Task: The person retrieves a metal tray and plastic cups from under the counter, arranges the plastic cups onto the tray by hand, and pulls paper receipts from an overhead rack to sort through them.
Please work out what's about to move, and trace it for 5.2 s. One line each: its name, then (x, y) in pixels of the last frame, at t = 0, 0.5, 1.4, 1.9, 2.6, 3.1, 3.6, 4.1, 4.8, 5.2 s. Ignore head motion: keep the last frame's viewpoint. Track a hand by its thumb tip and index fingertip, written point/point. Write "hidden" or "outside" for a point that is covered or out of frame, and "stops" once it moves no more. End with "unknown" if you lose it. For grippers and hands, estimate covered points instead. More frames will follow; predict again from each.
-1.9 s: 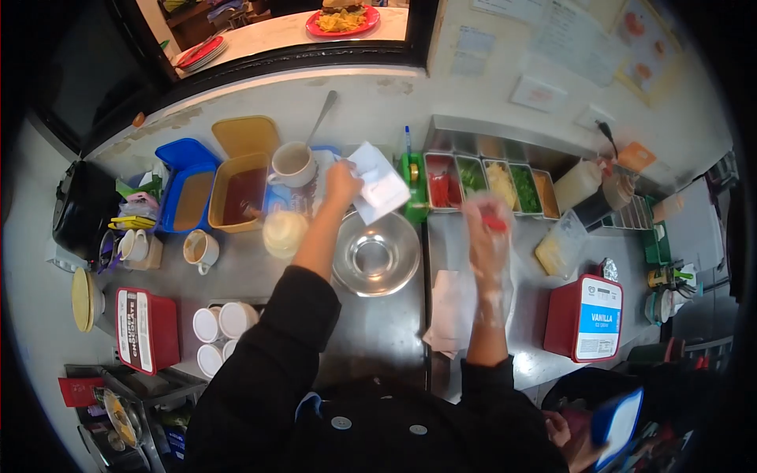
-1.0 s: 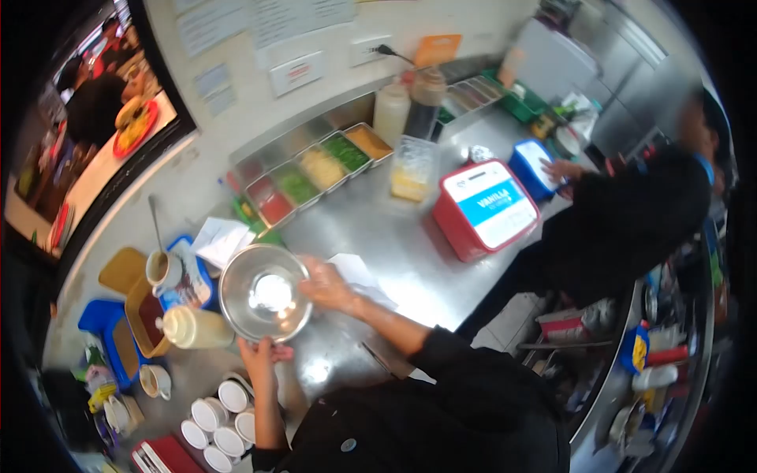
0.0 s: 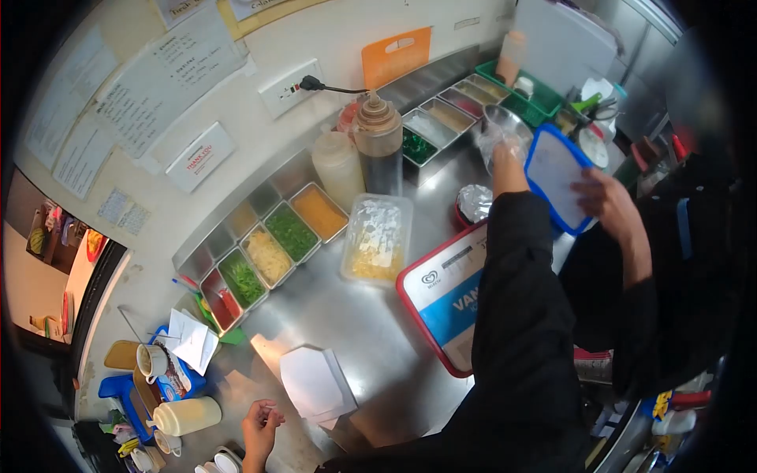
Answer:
steel mixing bowl: (505, 128) (506, 135) (508, 157) stops
stack of white paper slips: (317, 383) (317, 383) (272, 413) (223, 448) outside outside outside outside (202, 429) (222, 452)
small printed receipt: hidden hidden hidden (305, 402) (260, 438) (268, 442) (271, 438) (279, 434) (288, 426) (286, 427)
small printed receipt: hidden hidden hidden hidden (253, 453) (253, 444) (254, 436) (256, 432) (232, 378) (232, 378)
left hand: (276, 411)/(273, 404) (278, 404)/(273, 397) (260, 398)/(259, 391) (242, 420)/(228, 412) (248, 439)/(251, 433) (252, 431)/(253, 426) (248, 425)/(251, 420) (245, 422)/(250, 418) (246, 386)/(232, 378) (235, 411)/(239, 391)
right hand: (482, 141)/(497, 146) (497, 105)/(481, 101) (323, 415)/(302, 391) (313, 400)/(308, 385) (267, 440)/(269, 429) (275, 439)/(275, 433) (282, 437)/(283, 433) (290, 433)/(291, 432) (301, 423)/(301, 423) (298, 424)/(297, 423)

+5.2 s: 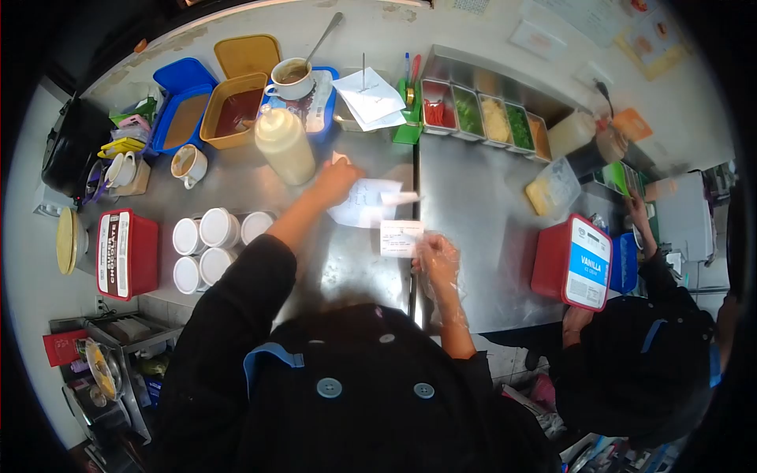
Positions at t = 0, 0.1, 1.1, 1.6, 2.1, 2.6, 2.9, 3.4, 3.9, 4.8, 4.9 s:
stack of white paper slips: (363, 205) (364, 204) (365, 196) (377, 232) (386, 246) stops
small printed receipt: (401, 239) (401, 239) (405, 231) (394, 202) (370, 199) (385, 189) (394, 183) (383, 198) (388, 194) (458, 187) (459, 192)
handwritten white order slip: hidden hidden (372, 182) (378, 213) (377, 223) (385, 207) (383, 212) (387, 222) (388, 221) (449, 209) (449, 213)
left hand: (338, 189)/(362, 177) (346, 186)/(359, 164) (334, 175)/(333, 170) (352, 180)/(355, 178) (359, 191)/(361, 188) (364, 188)/(366, 192) (363, 194)/(366, 186) (367, 192)/(373, 187) (376, 181)/(378, 178) (411, 112)/(398, 114) (413, 110)/(402, 114)
right hand: (421, 244)/(420, 242) (421, 245)/(420, 243) (424, 239)/(422, 237) (416, 213)/(418, 211) (391, 200)/(391, 201) (404, 192)/(403, 194) (411, 192)/(408, 190) (402, 196)/(402, 197) (408, 197)/(413, 192) (468, 201)/(468, 194) (468, 204)/(469, 198)

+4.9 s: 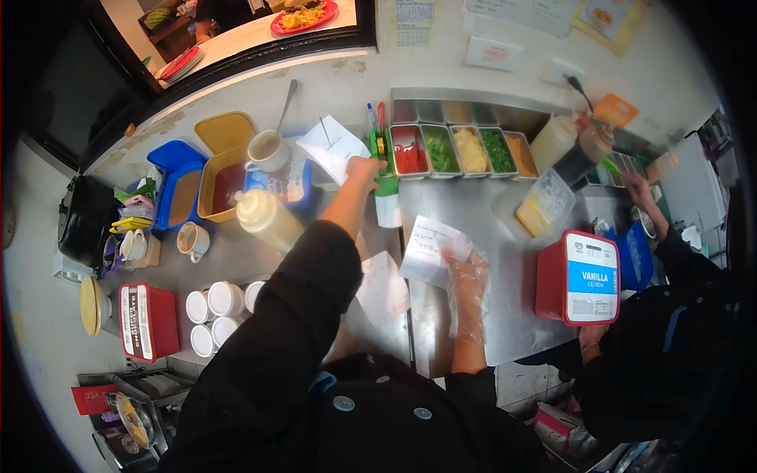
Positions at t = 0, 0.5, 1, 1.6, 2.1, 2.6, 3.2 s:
stack of white paper slips: (382, 289) (382, 289) (382, 289) (382, 289) (382, 289) (382, 290) (404, 287)
small printed receipt: (435, 239) (429, 239) (406, 246) (380, 217) (333, 151) stops
small printed receipt: (388, 210) (388, 210) (388, 210) (388, 210) (388, 210) (389, 209) (368, 234)
handwritten white order slip: (431, 260) (425, 261) (406, 268) (388, 235) (341, 161) stops
left hand: (385, 160)/(377, 165) (382, 184)/(375, 189) (402, 222)/(403, 217) (367, 199)/(365, 194) (309, 136)/(308, 147) (372, 216)/(376, 205) (363, 218)/(370, 217)
right hand: (446, 250)/(447, 242) (439, 251)/(442, 243) (420, 251)/(422, 242) (393, 215)/(393, 208) (330, 126)/(339, 128) (389, 260)/(391, 248) (400, 268)/(401, 264)

